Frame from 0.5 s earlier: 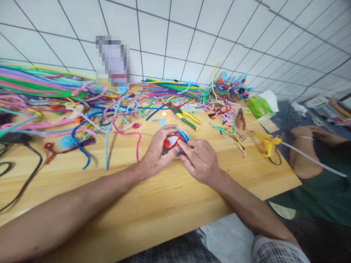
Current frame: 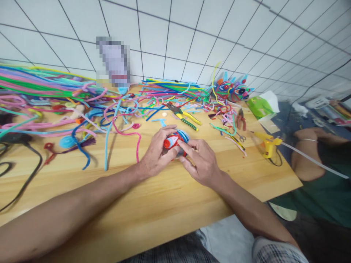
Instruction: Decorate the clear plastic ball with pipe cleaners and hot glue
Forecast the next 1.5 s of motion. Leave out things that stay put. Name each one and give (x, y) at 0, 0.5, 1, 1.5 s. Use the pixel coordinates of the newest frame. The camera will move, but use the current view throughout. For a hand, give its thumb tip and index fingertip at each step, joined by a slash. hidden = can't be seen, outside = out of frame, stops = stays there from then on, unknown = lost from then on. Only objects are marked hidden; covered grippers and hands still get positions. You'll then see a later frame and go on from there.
right hand: (182, 155)/(177, 141) (184, 155)/(183, 136) (181, 155)/(178, 138) (180, 156)/(179, 138)

